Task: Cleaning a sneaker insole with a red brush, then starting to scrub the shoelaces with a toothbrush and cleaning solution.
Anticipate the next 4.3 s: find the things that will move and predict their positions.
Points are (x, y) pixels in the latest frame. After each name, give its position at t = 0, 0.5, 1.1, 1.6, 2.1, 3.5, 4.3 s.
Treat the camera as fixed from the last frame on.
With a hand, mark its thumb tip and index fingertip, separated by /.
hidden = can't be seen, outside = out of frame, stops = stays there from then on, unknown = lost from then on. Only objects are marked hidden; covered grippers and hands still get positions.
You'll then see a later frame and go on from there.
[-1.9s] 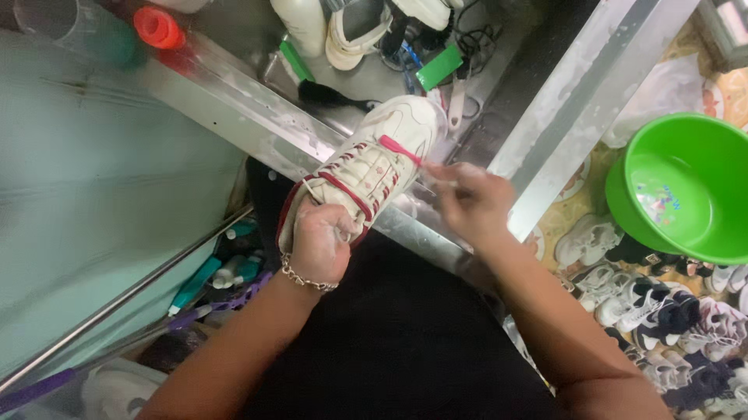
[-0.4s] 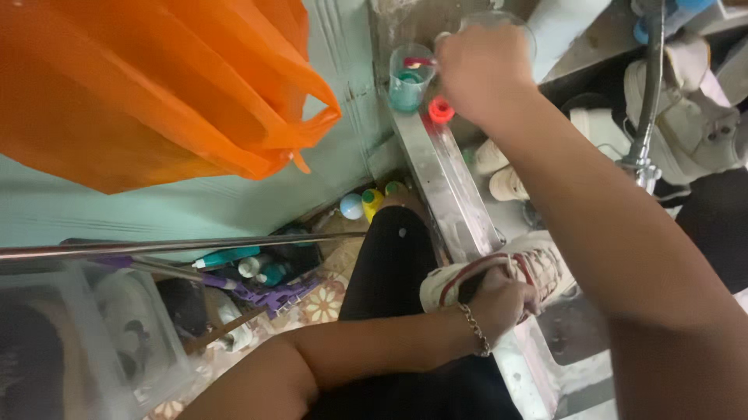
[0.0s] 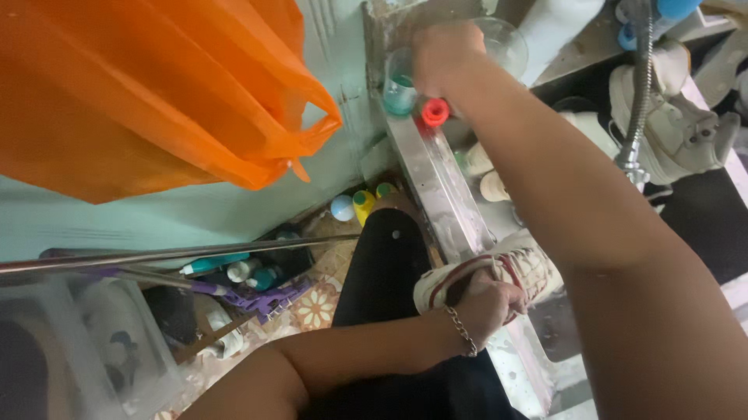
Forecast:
white sneaker with red trim: (491, 275) (519, 273) (523, 283) (515, 286) (509, 282) (511, 288) (518, 285)
red toothbrush: (483, 90) (588, 131) (560, 348) (574, 335) (587, 322) (613, 319) (547, 322)
left hand: (524, 306)/(505, 295) (527, 326)/(505, 315) (543, 342)/(529, 338) (538, 350)/(522, 344) (520, 354)/(507, 339) (513, 355)/(515, 353) (546, 359)/(520, 352)
right hand: (428, 76)/(425, 59) (624, 167)/(601, 156) (562, 365)/(564, 374) (582, 356)/(574, 373) (598, 349)/(594, 350) (625, 339)/(623, 353) (563, 341)/(562, 350)

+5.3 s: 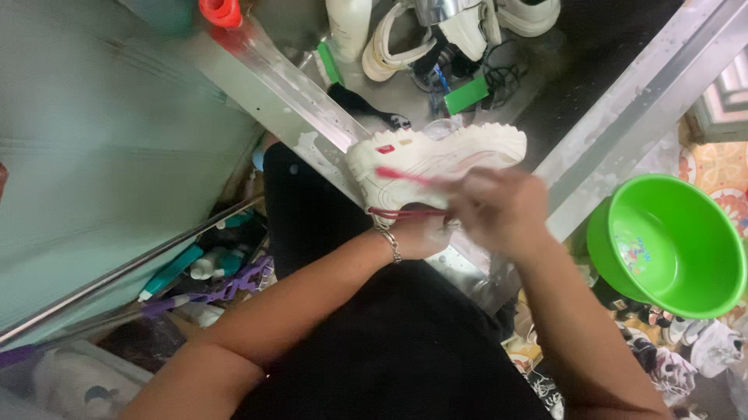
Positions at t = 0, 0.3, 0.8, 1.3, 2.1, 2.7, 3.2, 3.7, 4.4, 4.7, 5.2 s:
white sneaker with red trim: (432, 167) (432, 167) (424, 165) (427, 157) (416, 179) (413, 173) (398, 164) (359, 162) (330, 175) (341, 156) (367, 155)
red toothbrush: (421, 180) (438, 188) (461, 211) (522, 176) (496, 161) (501, 148) (483, 138) (405, 106) outside outside (427, 152)
left hand: (458, 228)/(448, 230) (453, 233)/(446, 236) (461, 229)/(450, 228) (460, 215)/(447, 216) (417, 216)/(410, 183) (426, 190)/(409, 157) (364, 177)/(368, 151) (311, 147)/(344, 128) (276, 136)/(304, 116) (280, 130)/(329, 111) (317, 113)/(355, 103)
right hand: (454, 192)/(445, 198) (471, 207)/(468, 207) (481, 222)/(482, 223) (530, 198)/(529, 201) (515, 180)/(509, 210) (514, 175)/(509, 188) (493, 167)/(492, 191) (430, 140)/(433, 151) outside outside (445, 166)/(443, 165)

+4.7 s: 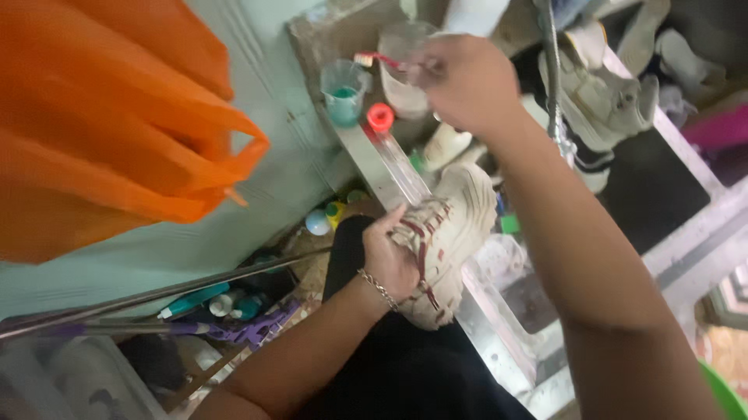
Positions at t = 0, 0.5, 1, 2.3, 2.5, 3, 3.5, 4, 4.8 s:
white sneaker with red trim: (444, 239) (472, 244) (479, 245) (483, 252) (488, 254) (481, 253) (461, 244) (488, 247) (540, 239)
red toothbrush: (395, 64) (507, 257) (474, 266) (495, 255) (529, 236) (529, 249) (611, 258) (620, 277) (520, 270)
left hand: (407, 207)/(443, 204) (451, 205)/(470, 205) (457, 198)/(476, 210) (464, 208)/(482, 211) (470, 215)/(489, 219) (462, 217)/(479, 217) (467, 306)/(462, 300) (480, 305)/(486, 300) (510, 194)/(542, 205)
right hand: (417, 72)/(412, 72) (521, 271)/(518, 271) (489, 275)/(487, 284) (509, 268)/(502, 276) (538, 257)/(539, 263) (549, 272)/(540, 282) (614, 274)/(606, 279) (616, 293)/(612, 296) (545, 289)/(536, 297)

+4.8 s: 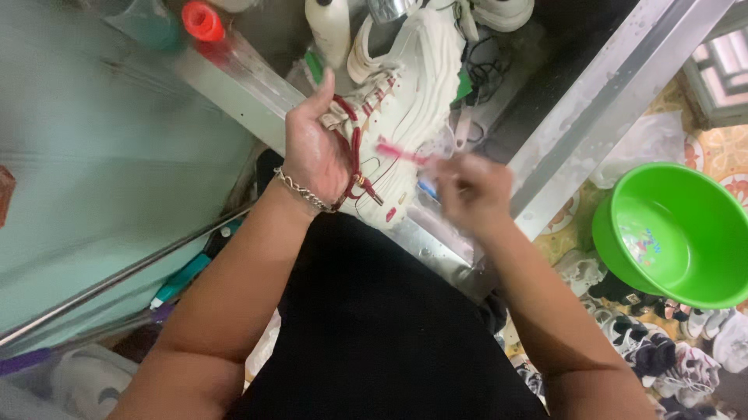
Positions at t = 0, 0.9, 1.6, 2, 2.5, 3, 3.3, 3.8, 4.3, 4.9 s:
white sneaker with red trim: (400, 117) (413, 124) (418, 129) (421, 133) (420, 136) (417, 139) (386, 165) (293, 160) (312, 162) (402, 189)
red toothbrush: (414, 157) (409, 175) (447, 157) (425, 179) (496, 114) (457, 137) (420, 23) outside (276, 46) (456, 109)
left hand: (336, 73)/(393, 72) (365, 72)/(408, 81) (387, 73)/(427, 89) (393, 75)/(429, 90) (386, 95)/(422, 101) (379, 113)/(415, 113) (388, 169)/(362, 169) (323, 166)/(298, 127) (350, 175)/(328, 136) (442, 193)/(440, 152)
right hand: (445, 169)/(437, 182) (427, 189)/(429, 196) (456, 161)/(464, 173) (445, 182)/(447, 185) (502, 137)/(503, 150) (493, 142)/(499, 160) (451, 63)/(449, 56) outside unknown

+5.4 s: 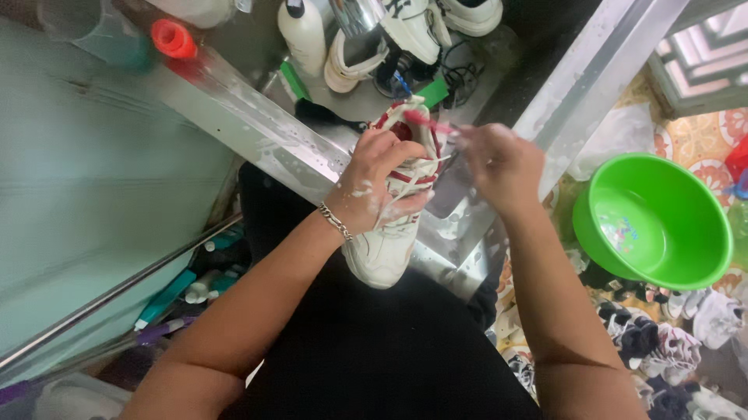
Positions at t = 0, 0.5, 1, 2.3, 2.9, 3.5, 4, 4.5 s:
white sneaker with red trim: (393, 196) (394, 198) (393, 197) (391, 197) (393, 196) (358, 186) (290, 161) (289, 168)
red toothbrush: (442, 127) (449, 131) (423, 136) (420, 134) (433, 127) (490, 118) (389, 92) (389, 92)
white scrub brush: hidden hidden hidden hidden hidden (442, 127) (434, 122) (429, 119)
left hand: (428, 198)/(424, 161) (425, 198)/(423, 163) (426, 199)/(426, 163) (427, 197)/(424, 166) (425, 196)/(421, 169) (378, 200)/(369, 165) (326, 169)/(280, 147) (293, 183)/(267, 167)
right hand: (468, 139)/(470, 142) (466, 140)/(474, 148) (453, 140)/(456, 143) (451, 138)/(451, 140) (461, 140)/(461, 144) (502, 145)/(504, 143) (433, 98)/(462, 99) (428, 125)/(442, 126)

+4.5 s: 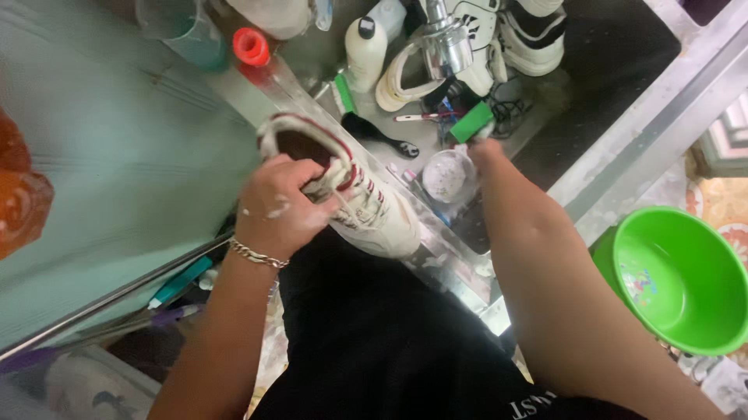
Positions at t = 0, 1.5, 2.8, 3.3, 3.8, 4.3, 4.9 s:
white sneaker with red trim: (341, 187) (438, 194) (474, 191) stops
white scrub brush: (470, 147) (488, 211) (482, 220) (461, 247) (461, 255) (475, 236) (491, 218)
left hand: (343, 201)/(321, 183) (449, 237)/(438, 219) (396, 176)/(461, 166) (388, 172)/(462, 167) (399, 169)/(458, 179) (391, 170)/(463, 168) (379, 174)/(462, 174)
right hand: (468, 152)/(481, 155) (476, 221)/(485, 204) (480, 225)/(488, 209) (465, 254)/(468, 241) (471, 252)/(473, 238) (475, 243)/(479, 224) (478, 235)/(485, 224)

